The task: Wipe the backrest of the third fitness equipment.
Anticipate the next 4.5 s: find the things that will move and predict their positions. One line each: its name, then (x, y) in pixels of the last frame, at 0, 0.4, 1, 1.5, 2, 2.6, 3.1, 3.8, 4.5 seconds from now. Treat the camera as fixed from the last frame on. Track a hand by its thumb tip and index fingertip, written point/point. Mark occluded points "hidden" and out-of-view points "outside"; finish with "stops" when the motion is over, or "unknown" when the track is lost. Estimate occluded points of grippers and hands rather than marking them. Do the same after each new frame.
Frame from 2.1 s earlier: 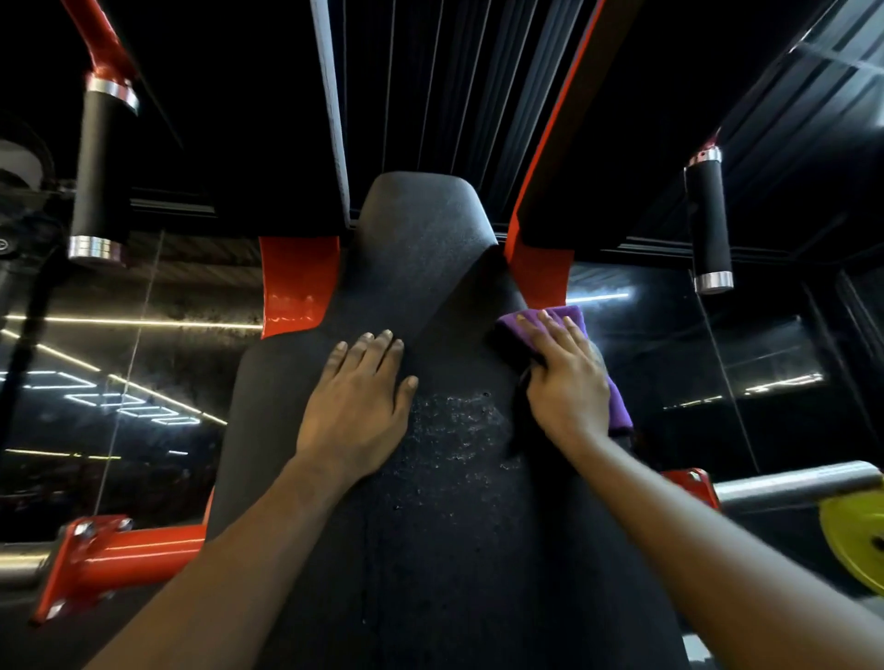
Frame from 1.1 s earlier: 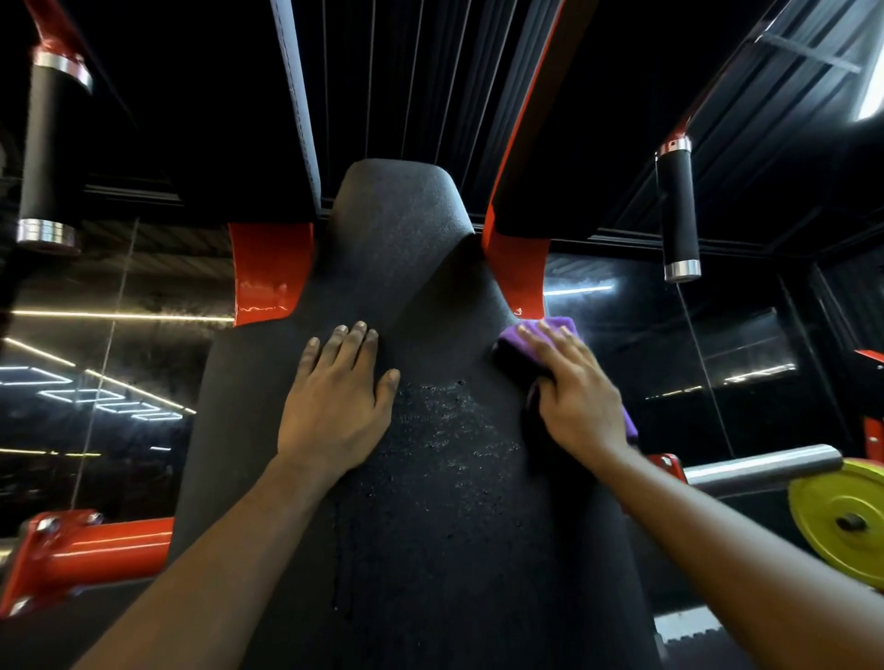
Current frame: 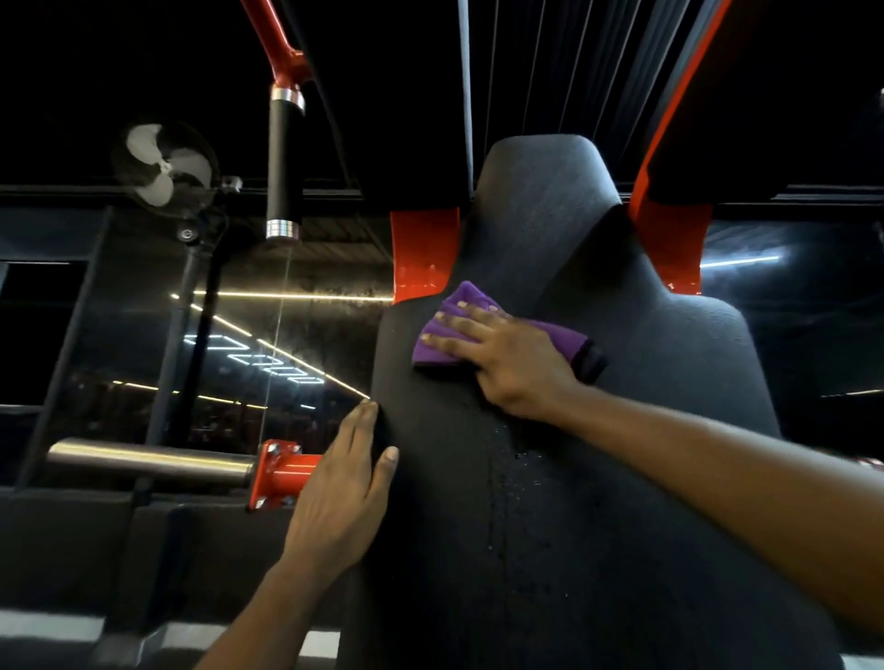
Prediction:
purple cleaning cloth: (495, 337) (430, 352) (481, 350) (478, 365) (460, 370) (550, 358) (546, 309) (560, 342) (785, 474)
left hand: (392, 444)/(374, 396) (386, 471)/(372, 421) (385, 479)/(371, 431) (386, 478)/(371, 435) (382, 479)/(368, 434) (380, 455)/(376, 416) (409, 421)/(402, 378) (454, 404)/(443, 368) (515, 413)/(496, 366)
right hand: (492, 350)/(445, 315) (421, 376)/(379, 357) (484, 364)/(432, 344) (474, 399)/(420, 385) (453, 397)/(408, 373) (510, 371)/(476, 329) (542, 334)/(498, 304) (537, 356)/(507, 316) (753, 475)/(733, 409)

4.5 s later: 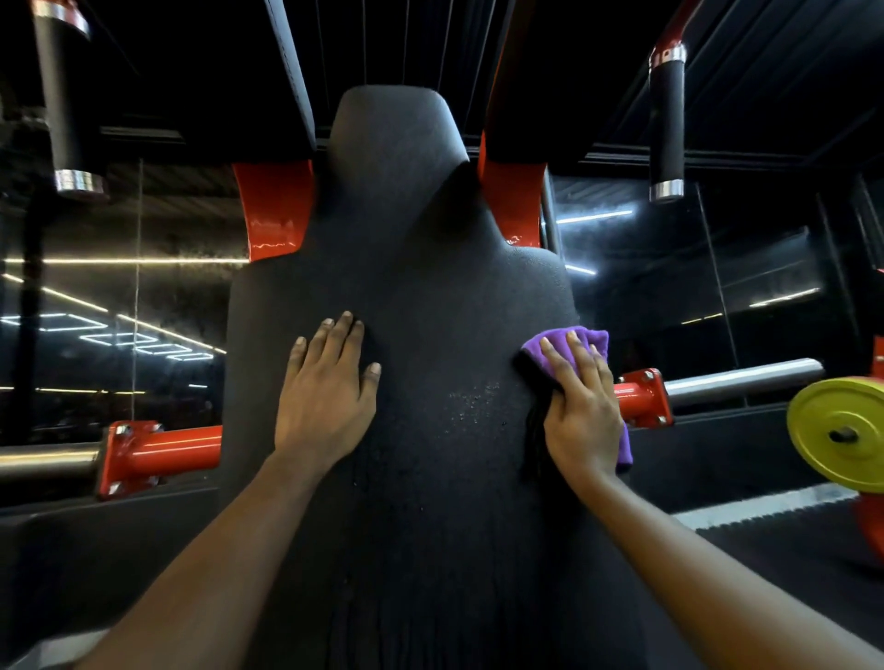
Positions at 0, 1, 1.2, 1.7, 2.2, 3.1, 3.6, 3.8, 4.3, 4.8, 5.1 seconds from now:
purple cleaning cloth: (583, 387) (545, 322) (536, 310) (531, 368) (509, 424) (393, 526) (372, 563) (384, 552) (487, 365) (480, 342) (467, 375)
left hand: (370, 363)/(353, 321) (311, 407)/(292, 358) (301, 414)/(284, 368) (291, 443)/(274, 391) (293, 434)/(276, 391) (382, 414)/(362, 430) (346, 476)/(314, 478) (360, 471)/(333, 469) (431, 332)/(413, 312) (311, 401)/(304, 377) (295, 440)/(284, 395)
right hand: (564, 391)/(549, 341) (517, 320)/(505, 276) (509, 310)/(496, 270) (498, 361)/(481, 315) (480, 428)/(456, 380) (464, 417)/(420, 440) (422, 475)/(408, 478) (437, 468)/(443, 484) (502, 312)/(523, 291) (434, 360)/(451, 301) (429, 416)/(423, 364)

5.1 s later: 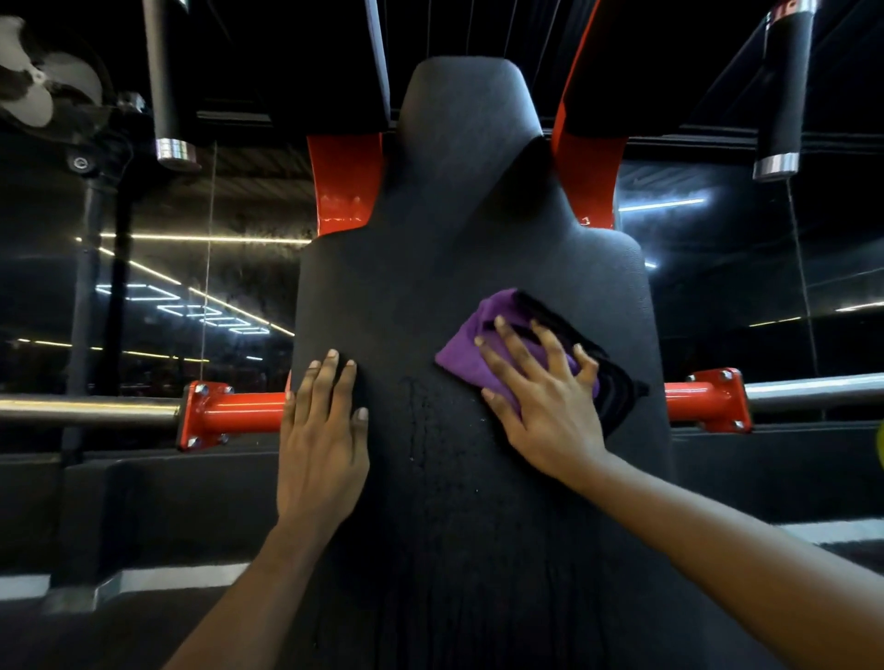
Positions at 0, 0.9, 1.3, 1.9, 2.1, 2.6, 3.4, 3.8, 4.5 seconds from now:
purple cleaning cloth: (532, 359) (473, 361) (412, 393) (346, 355) (349, 408) (529, 378) (641, 415) (651, 521) (648, 556)
left hand: (357, 410)/(349, 366) (332, 457)/(319, 397) (313, 476)/(290, 416) (297, 511)/(286, 459) (290, 523)/(286, 476) (367, 460)/(361, 413) (451, 390)/(430, 342) (489, 434)/(494, 384) (473, 433)/(480, 386)
right hand: (489, 398)/(486, 345) (447, 380)/(429, 332) (383, 425)/(357, 377) (319, 371)/(294, 337) (327, 431)/(290, 399) (528, 403)/(497, 358) (617, 424)/(627, 372) (619, 490)/(638, 437) (619, 535)/(638, 486)

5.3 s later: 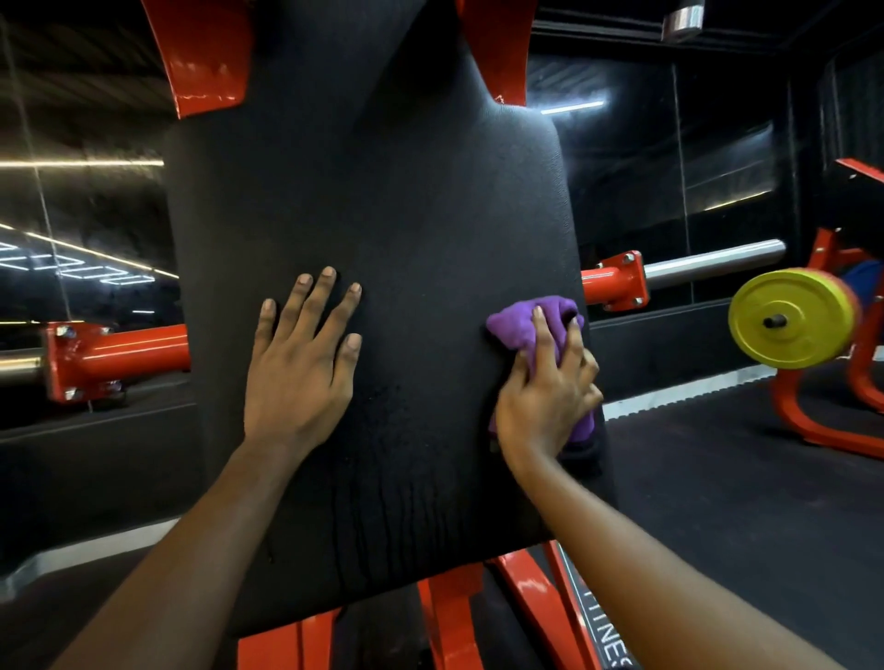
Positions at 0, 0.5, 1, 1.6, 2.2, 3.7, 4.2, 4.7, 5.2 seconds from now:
purple cleaning cloth: (546, 370) (514, 420) (373, 389) (434, 321) (299, 313) (269, 411) (254, 522) (248, 445) (246, 465)
left hand: (347, 334)/(347, 286) (338, 341)/(341, 290) (244, 377)/(247, 321) (236, 387)/(236, 329) (223, 539)/(205, 497) (253, 370)/(246, 343) (318, 513)/(234, 485) (321, 435)/(257, 394) (305, 436)/(239, 400)
right hand: (519, 359)/(536, 315) (500, 430)/(487, 381) (344, 409)/(337, 349) (402, 322)/(411, 265) (271, 328)/(253, 271) (388, 366)/(406, 311) (409, 367)/(415, 313) stops

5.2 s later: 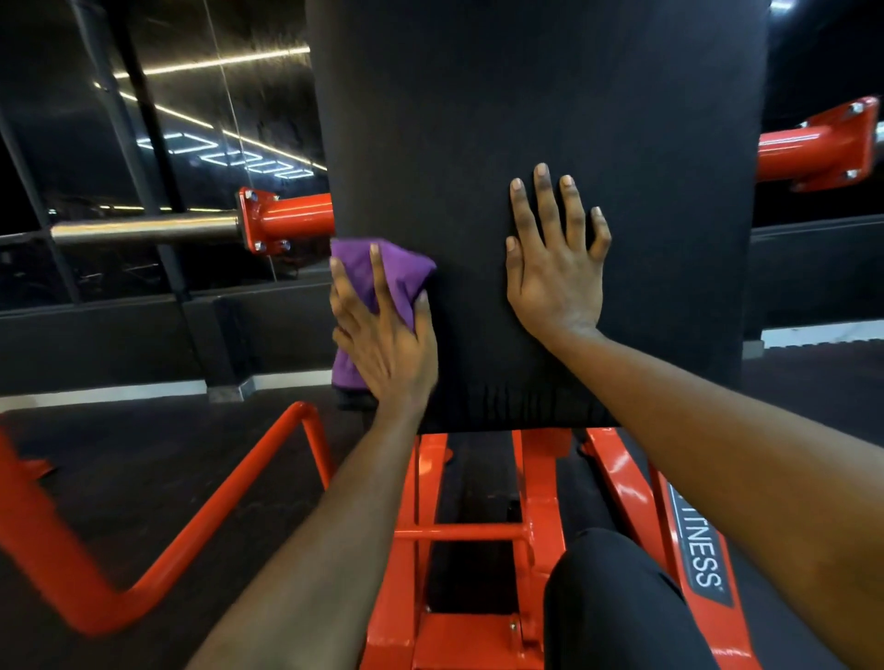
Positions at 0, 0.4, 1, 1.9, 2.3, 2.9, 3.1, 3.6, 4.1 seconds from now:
purple cleaning cloth: (376, 309) (387, 393) (396, 320) (408, 416) (413, 375) (438, 409) (436, 401) (584, 399) (464, 413)
left hand: (421, 293)/(370, 255) (426, 388)/(381, 349) (441, 313)/(398, 264) (439, 379)/(388, 346) (463, 366)/(418, 330) (392, 353)/(414, 334) (359, 326)/(377, 291) (373, 347)/(381, 294) (371, 347)/(380, 295)
right hand: (522, 240)/(534, 185) (521, 240)/(533, 185) (523, 241)/(535, 186) (525, 241)/(534, 188) (524, 241)/(531, 189) (403, 417)/(439, 370) (391, 398)/(430, 360) (570, 375)/(611, 359) (447, 393)/(488, 379)

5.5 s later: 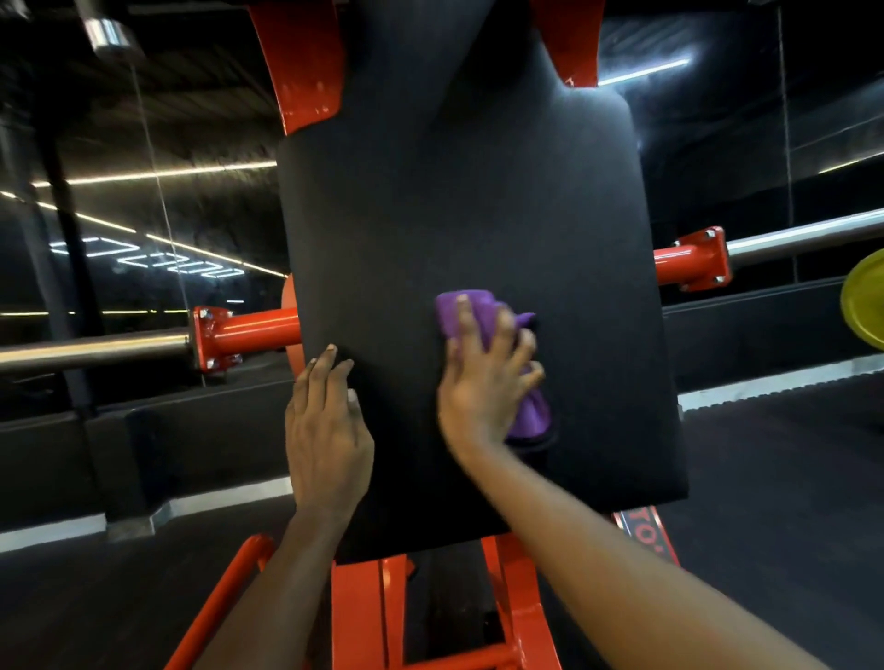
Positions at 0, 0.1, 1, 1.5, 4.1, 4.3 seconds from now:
purple cleaning cloth: (495, 362) (460, 359) (607, 281) (643, 496) (560, 542) (625, 522)
left hand: (345, 397)/(345, 365) (341, 388)/(339, 355) (450, 364)/(453, 330) (478, 425)/(501, 382) (435, 472)/(455, 429) (502, 446)/(525, 404)
right hand: (449, 353)/(459, 308) (416, 356)/(410, 305) (585, 276)/(586, 229) (630, 473)/(654, 445) (603, 518)/(589, 512) (685, 502)/(688, 497)

